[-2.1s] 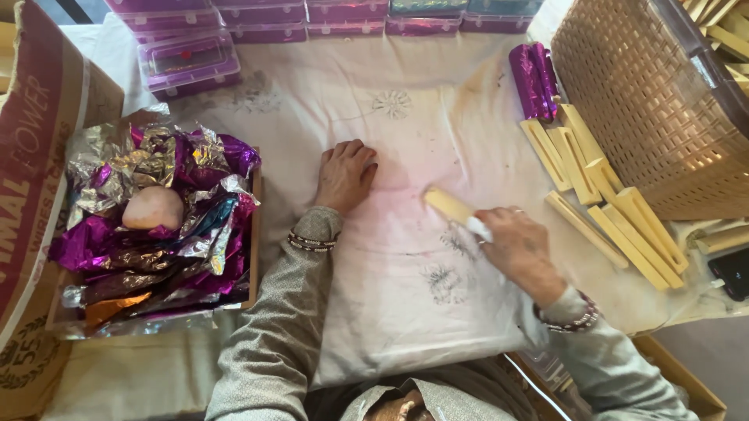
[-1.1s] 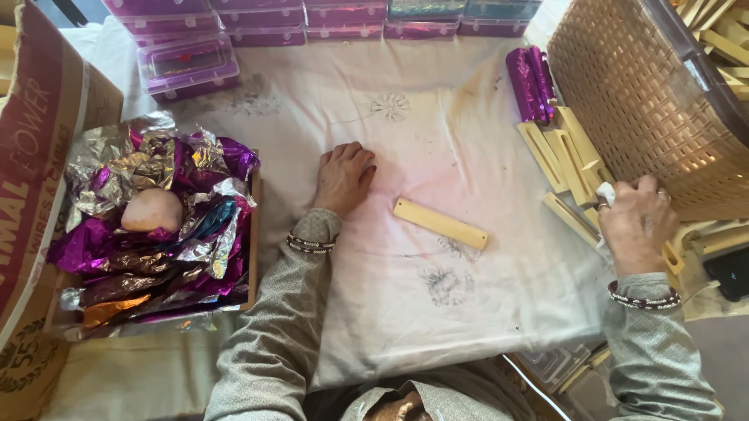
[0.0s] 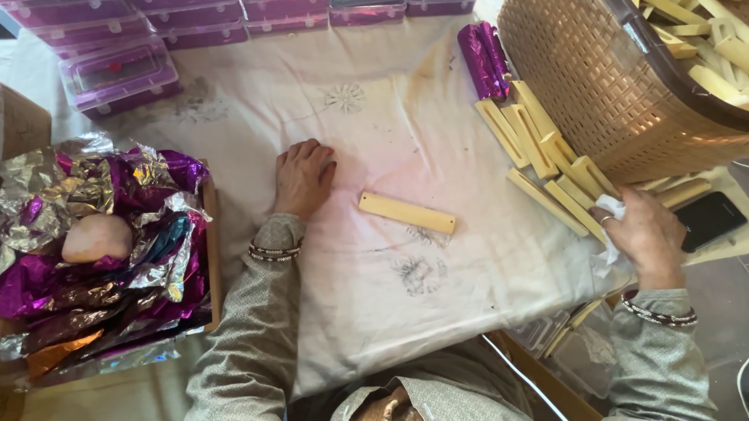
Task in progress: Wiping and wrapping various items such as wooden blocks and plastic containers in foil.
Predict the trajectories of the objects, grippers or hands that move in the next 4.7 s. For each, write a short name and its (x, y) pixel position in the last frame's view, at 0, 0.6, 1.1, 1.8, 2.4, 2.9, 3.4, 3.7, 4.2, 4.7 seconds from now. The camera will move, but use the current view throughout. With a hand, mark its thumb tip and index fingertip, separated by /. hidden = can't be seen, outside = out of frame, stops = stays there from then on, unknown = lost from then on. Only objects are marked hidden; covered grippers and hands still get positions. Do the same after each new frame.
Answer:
white wiping cloth: (609, 225) (603, 204) (589, 195) (544, 174) (481, 165) (422, 214) (445, 219) (543, 168) (443, 186) (401, 159)
pale yellow wooden block: (407, 213) (407, 213) (407, 213) (407, 213) (407, 213) (407, 213) (413, 210) (516, 142) (535, 151) (535, 151)
thin pale yellow wooden block: hidden hidden hidden (434, 163) (434, 163) (434, 163) (434, 163) (434, 163) (425, 165) (367, 164)
pale yellow wooden block: hidden hidden hidden hidden (470, 148) (412, 189) (421, 194) (421, 194) (413, 196) (370, 180)
left hand: (333, 166)/(330, 154) (332, 165)/(330, 153) (330, 167)/(329, 154) (331, 168)/(329, 156) (331, 168)/(329, 156) (331, 168)/(329, 155) (331, 168)/(329, 155) (331, 167)/(329, 155) (338, 164)/(332, 151) (366, 197)/(356, 160)
right hand: (591, 211)/(612, 186) (596, 196)/(606, 189) (574, 192)/(589, 175) (545, 166)/(556, 152) (487, 156)/(490, 153) (415, 228)/(419, 202) (439, 235)/(448, 214) (534, 169)/(557, 164) (427, 203)/(441, 149) (386, 181)/(396, 141)

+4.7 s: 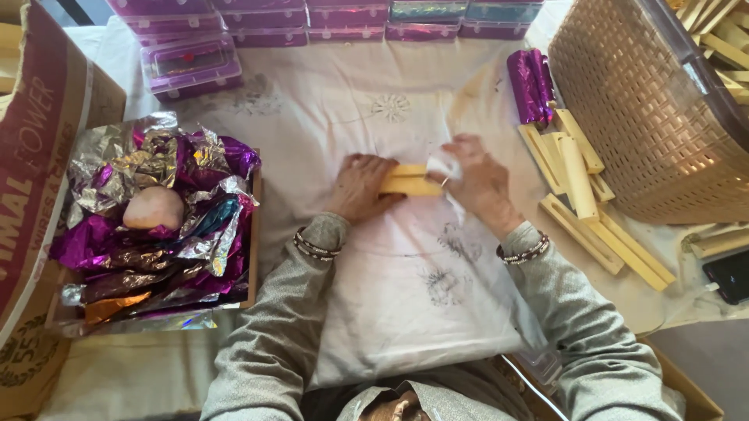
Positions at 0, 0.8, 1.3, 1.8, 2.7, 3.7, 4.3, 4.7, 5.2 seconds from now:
white wiping cloth: (442, 170) (451, 167) (474, 153) (476, 148) (431, 194) (497, 144) (507, 141) (417, 203) (405, 217)
thin pale yellow wooden block: (410, 171) (380, 128) (373, 131) stops
pale yellow wooden block: (411, 186) (371, 150) (423, 162) (452, 193) (456, 168) (450, 187) (455, 187) (457, 165) (446, 167)
left hand: (403, 202)/(398, 166) (365, 165)/(340, 146) (411, 164)/(420, 165) (455, 199)/(457, 196) (439, 186)/(446, 185) (433, 184)/(444, 192) (447, 210)/(451, 191) (433, 200)/(434, 198) (423, 216)/(431, 204)
right hand: (425, 189)/(440, 152) (448, 171)/(447, 158) (470, 151)/(475, 140) (467, 149)/(472, 147) (434, 203)/(437, 185) (489, 142)/(494, 137) (494, 141)/(491, 136) (411, 205)/(415, 183) (406, 230)/(402, 197)

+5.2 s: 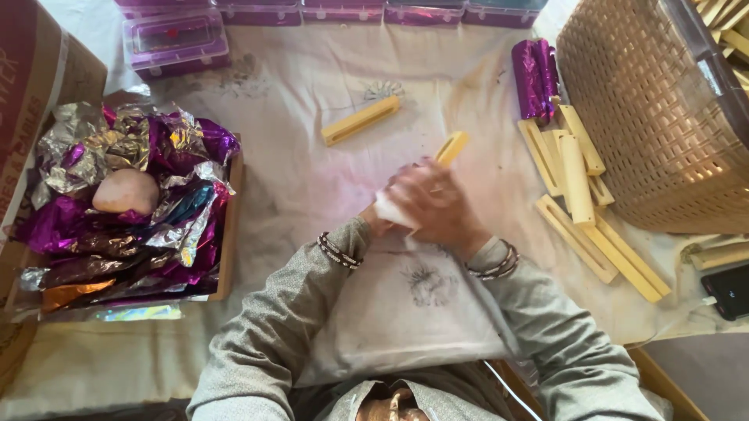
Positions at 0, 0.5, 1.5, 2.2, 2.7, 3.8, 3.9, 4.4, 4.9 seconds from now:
white wiping cloth: (393, 210) (492, 153) (484, 153) (456, 162) (488, 149) (451, 165) (482, 155) (495, 151) (425, 202)
thin pale yellow wooden block: (360, 120) (360, 120) (368, 118) (428, 172) (444, 170) (438, 188) (448, 182) (437, 157) (437, 157)
pale yellow wooden block: (440, 161) (441, 172) (382, 150) (382, 150) (382, 150) (382, 150) (382, 150) (391, 143) (481, 161)
left hand: (414, 210)/(423, 199) (434, 179)/(438, 178) (344, 141)/(336, 127) (418, 176)/(413, 167) (428, 188)/(424, 166) (432, 177)/(441, 189) (433, 178)/(441, 190) (381, 160)/(370, 134) (437, 192)/(440, 184)
right hand: (394, 224)/(391, 190) (494, 145)/(503, 140) (487, 133)/(493, 137) (450, 149)/(464, 144) (489, 130)/(496, 130) (446, 161)/(455, 149) (473, 147)/(482, 140) (505, 127)/(508, 137) (414, 206)/(426, 182)

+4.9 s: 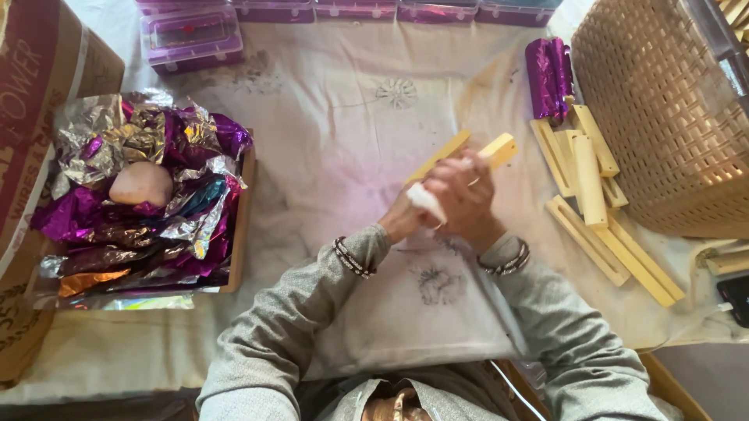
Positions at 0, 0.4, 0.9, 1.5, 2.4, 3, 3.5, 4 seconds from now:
white wiping cloth: (426, 202) (511, 147) (517, 139) (490, 158) (437, 183) (494, 157) (513, 156) (513, 156)
thin pale yellow wooden block: (438, 158) (438, 158) (438, 158) (439, 161) (463, 169) (394, 119) (416, 142) (454, 133)
pale yellow wooden block: (482, 161) (460, 168) (463, 164) (351, 125) (351, 125) (351, 125) (407, 154) (422, 153)
left hand: (438, 192)/(442, 185) (436, 174)/(447, 187) (436, 171)/(443, 186) (427, 186)/(416, 175) (424, 176)/(435, 174) (375, 135)/(370, 127) (397, 169)/(392, 148) (392, 166)/(395, 144)
right hand: (415, 206)/(428, 182) (513, 141)/(520, 136) (524, 127)/(517, 125) (496, 132)/(501, 143) (435, 176)/(439, 158) (505, 128)/(510, 137) (443, 165)/(452, 137) (467, 147)/(475, 134)

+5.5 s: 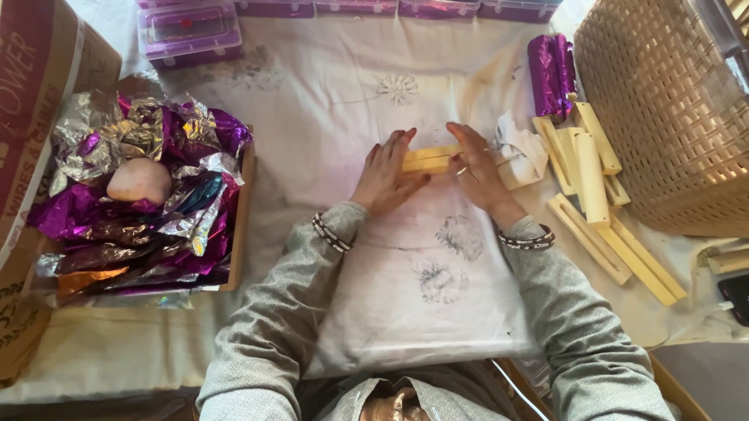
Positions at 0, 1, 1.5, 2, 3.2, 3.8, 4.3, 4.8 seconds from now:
pale yellow wooden block: (429, 165) (417, 175) stops
magenta and silver foil sheet: hidden hidden hidden hidden (219, 186) (231, 195) (260, 205) (289, 193)
left hand: (421, 172)/(410, 128) (436, 184)/(429, 176) (435, 180)/(441, 158) (387, 192)/(383, 169) (175, 173)/(151, 136) (178, 176)/(154, 140) stops
right hand: (450, 156)/(450, 127) (407, 215)/(399, 193) (413, 206)/(402, 171) (402, 205)/(398, 171) (271, 171)/(222, 161) (273, 185)/(266, 179) (342, 203)/(331, 196) (386, 185)/(383, 184)

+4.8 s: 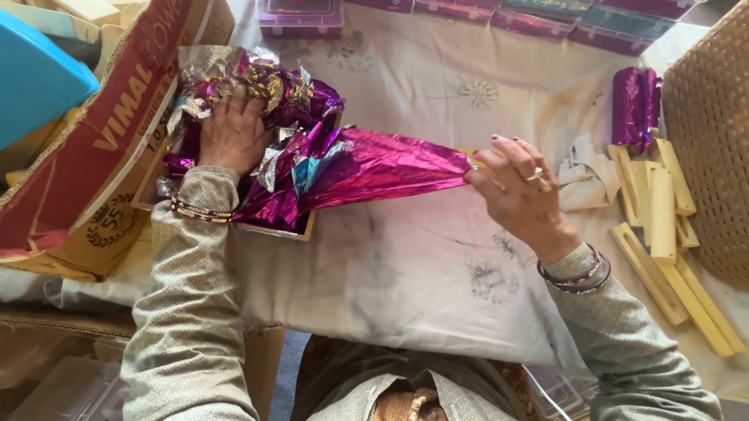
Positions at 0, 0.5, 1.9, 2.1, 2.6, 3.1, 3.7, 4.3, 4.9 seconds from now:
thin pale yellow wooden block: (520, 155) (520, 155) (508, 157) (515, 153) (560, 125) (544, 136) (550, 129) stops
pale yellow wooden block: (523, 166) (523, 166) (509, 169) (514, 161) (550, 130) (537, 142) (544, 134) stops
magenta and silver foil sheet: (380, 167) (458, 110) (470, 69) (470, 116) (474, 159) (475, 159) (501, 148) (483, 135) (476, 111)
left hand: (270, 140)/(259, 102) (271, 136)/(259, 102) (445, 130)/(451, 103) (432, 134)/(452, 109) (465, 158)/(466, 139) (461, 157)/(468, 153) (470, 143)/(474, 139) (483, 173)/(489, 155) (445, 149)/(458, 131)
right hand: (472, 176)/(470, 174) (536, 167)/(533, 158) (504, 185)/(515, 151) (520, 176)/(530, 151) (551, 154)/(577, 133) (541, 163)/(560, 140) (546, 164)/(539, 158) (537, 169)/(526, 156) (533, 170)/(530, 150)

